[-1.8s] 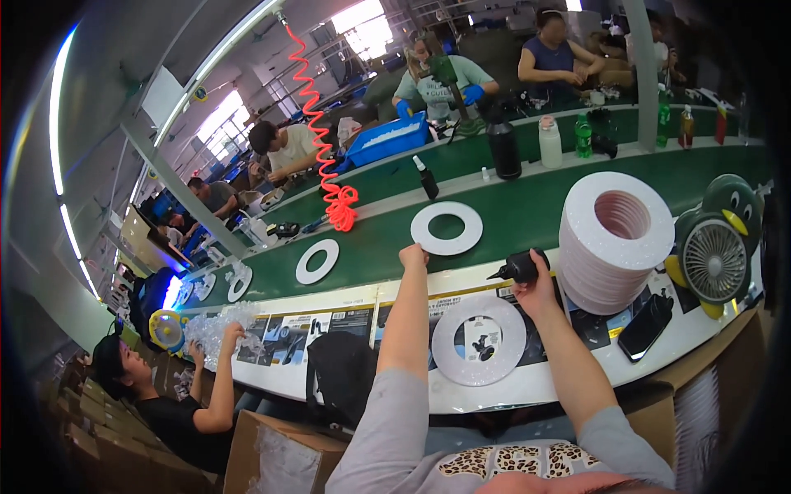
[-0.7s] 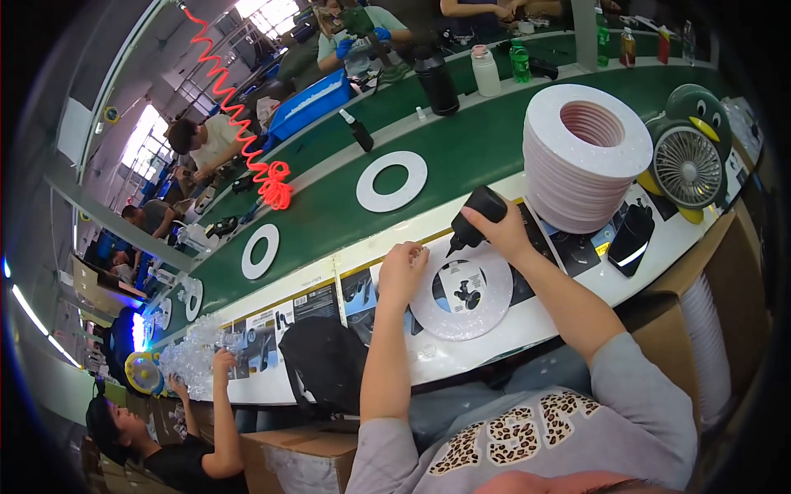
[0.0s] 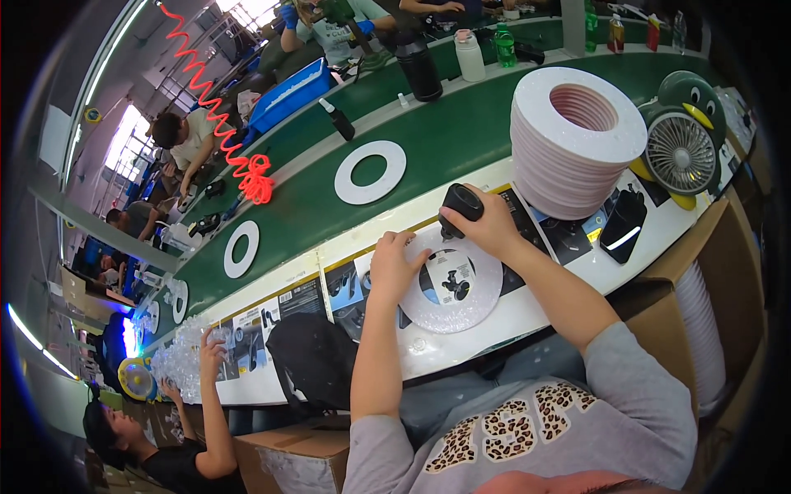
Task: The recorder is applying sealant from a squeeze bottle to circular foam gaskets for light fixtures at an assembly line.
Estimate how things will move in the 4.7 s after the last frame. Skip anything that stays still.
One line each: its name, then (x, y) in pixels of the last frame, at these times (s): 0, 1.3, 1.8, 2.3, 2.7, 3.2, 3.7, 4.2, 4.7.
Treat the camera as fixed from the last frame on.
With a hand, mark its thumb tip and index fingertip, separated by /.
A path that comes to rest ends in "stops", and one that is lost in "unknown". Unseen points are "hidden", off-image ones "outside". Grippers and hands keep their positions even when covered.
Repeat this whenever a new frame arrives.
black squeeze bottle: (460, 209) (461, 207) (468, 197) stops
white ring gasket: (449, 279) (449, 280) (448, 279) (448, 279) (449, 278) (448, 278) (443, 276) (427, 271) (427, 270)
left hand: (427, 254)/(412, 238) (426, 254)/(412, 238) (426, 254)/(412, 238) (426, 254)/(412, 238) (425, 254)/(411, 237) (426, 254)/(411, 238) (422, 258)/(408, 232) (406, 255)/(392, 231) (406, 254)/(392, 231)
right hand: (444, 211)/(455, 204) (444, 212)/(453, 201) (452, 198)/(462, 190) stops

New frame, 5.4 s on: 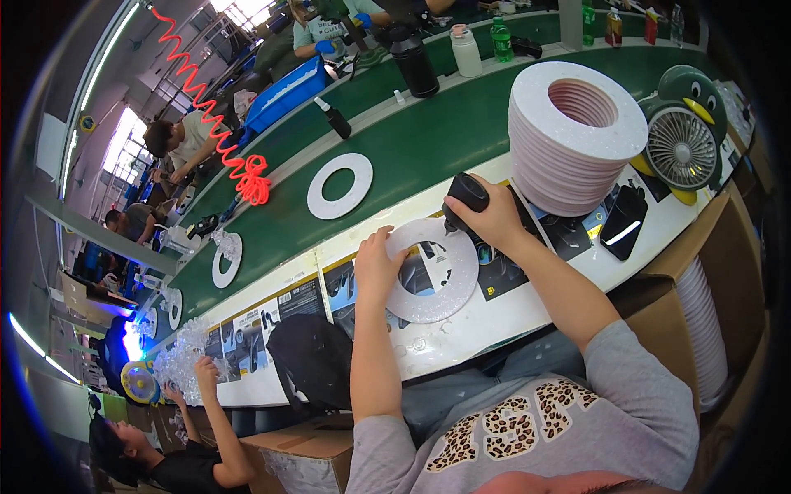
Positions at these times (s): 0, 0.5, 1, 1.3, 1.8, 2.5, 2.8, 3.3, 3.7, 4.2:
black squeeze bottle: (465, 198) (462, 200) (461, 201) (461, 200) (469, 192) (466, 188) (462, 196) (456, 210) stops
white ring gasket: (426, 269) (427, 269) (426, 269) (427, 268) (426, 270) (442, 272) (447, 271) (449, 270) (450, 270) hidden
left hand: (405, 253)/(391, 229) (405, 253)/(390, 229) (405, 253)/(391, 229) (404, 253)/(390, 228) (406, 253)/(390, 231) (417, 263)/(397, 232) (421, 257)/(406, 226) stops
right hand: (449, 201)/(459, 191) (446, 203)/(455, 192) (445, 205)/(454, 191) (446, 204)/(456, 193) (456, 189)/(461, 180) (461, 178)/(463, 185) (452, 196)/(460, 195) (442, 214)/(453, 208) stops

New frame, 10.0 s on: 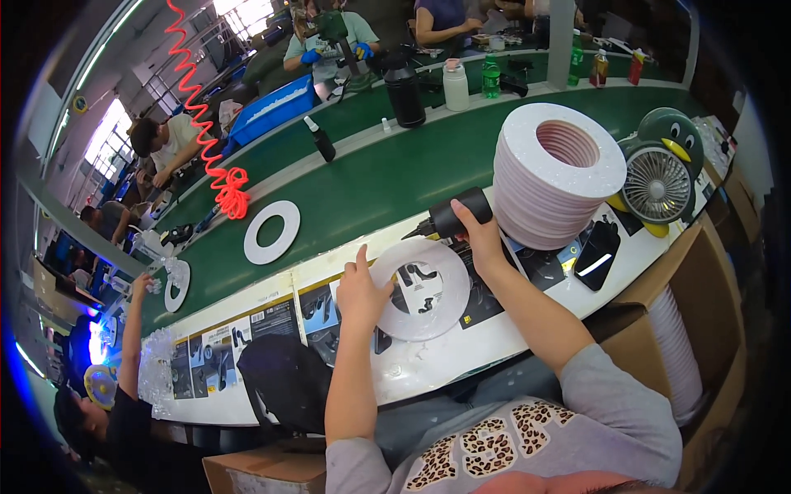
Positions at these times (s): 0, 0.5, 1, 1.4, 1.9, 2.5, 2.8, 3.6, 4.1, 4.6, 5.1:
black squeeze bottle: (456, 215) (455, 216) (453, 221) (431, 258) stops
white ring gasket: (418, 289) (427, 282) (408, 275) (403, 273) (405, 274) (405, 273) (405, 273) (396, 274) stops
left hand: (392, 284)/(365, 251) (402, 269)/(388, 243) (382, 278)/(346, 251) (369, 261)/(346, 246) (373, 261)/(354, 248) (374, 261)/(355, 248) (377, 263)/(355, 248) (368, 272)/(347, 249) stops
right hand: (453, 203)/(454, 207) (452, 205)/(453, 209) (447, 213)/(450, 212) (417, 267)/(425, 259) (418, 269)/(425, 261) (418, 269)/(423, 261) (419, 268)/(424, 260) (421, 259)/(429, 256) stops

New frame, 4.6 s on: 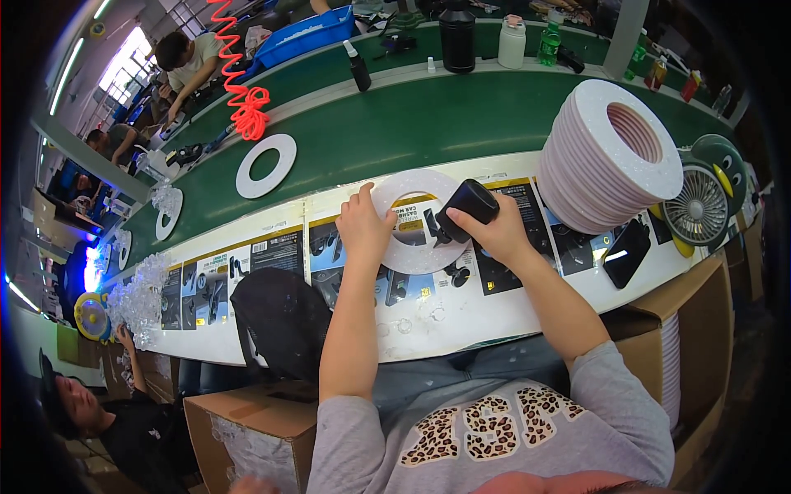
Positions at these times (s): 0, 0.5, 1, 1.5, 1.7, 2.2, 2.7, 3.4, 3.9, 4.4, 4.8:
black squeeze bottle: (467, 210) (469, 207) (459, 224) (457, 225) (457, 225) (465, 219) (466, 217) (467, 216) (470, 208) (493, 167) (493, 167)
right hand: (451, 215)/(459, 210) (454, 212)/(462, 209) (442, 233)/(446, 226) (440, 235)/(444, 226) (440, 235)/(445, 227) (447, 228)/(453, 222) (450, 225)/(458, 221) (450, 226)/(458, 221) (456, 208)/(463, 205) (511, 154)/(499, 171) (514, 156)/(499, 172)

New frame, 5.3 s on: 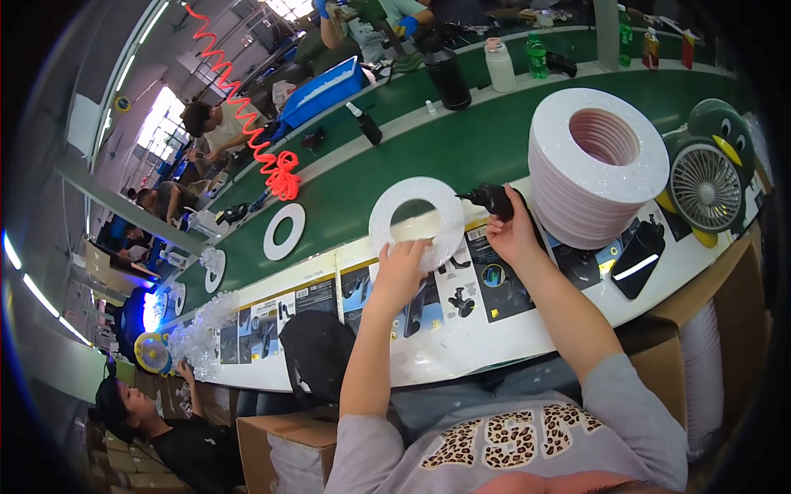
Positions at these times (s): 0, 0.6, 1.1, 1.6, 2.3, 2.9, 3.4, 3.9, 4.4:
white ring gasket: (417, 224) (401, 181) (392, 183) stops
white ring gasket: (602, 141) (602, 141) (602, 141) (601, 143) (592, 139) (582, 129) (411, 183) (425, 287) (433, 288)
left hand: (422, 273)/(427, 244) (399, 230)/(401, 209) (552, 278)/(549, 266) (630, 224)/(628, 166) (627, 211)/(613, 158) (630, 186)/(599, 145) (474, 251)/(416, 201) (461, 334)/(439, 300) (437, 286)/(425, 266)

